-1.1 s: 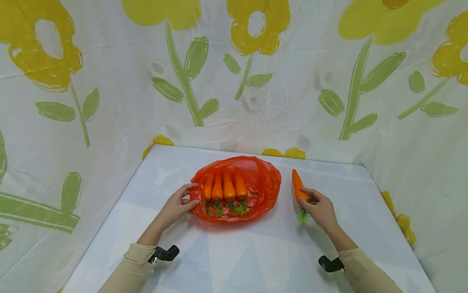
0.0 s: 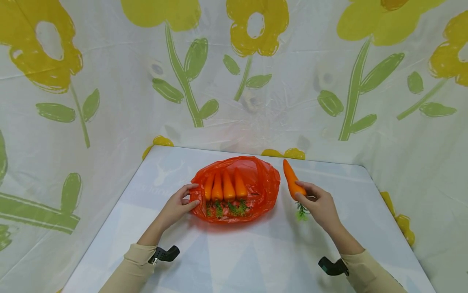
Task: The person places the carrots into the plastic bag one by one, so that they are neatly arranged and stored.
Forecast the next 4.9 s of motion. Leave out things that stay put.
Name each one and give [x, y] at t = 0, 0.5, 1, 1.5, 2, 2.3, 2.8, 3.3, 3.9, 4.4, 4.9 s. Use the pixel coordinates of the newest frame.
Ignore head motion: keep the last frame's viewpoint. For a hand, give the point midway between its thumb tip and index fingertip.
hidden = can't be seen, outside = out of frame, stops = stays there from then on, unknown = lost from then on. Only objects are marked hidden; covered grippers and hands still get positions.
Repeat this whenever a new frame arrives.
orange toy carrot with green leaves: [292, 181] [287, 180] [277, 184] [264, 188] [254, 189] [252, 186] [249, 181] [248, 179] [251, 181] stops
right hand: [295, 188] [290, 189] [280, 193] [266, 197] [255, 196] [252, 193] [247, 186] [244, 182] [247, 186] [248, 189] [248, 190]

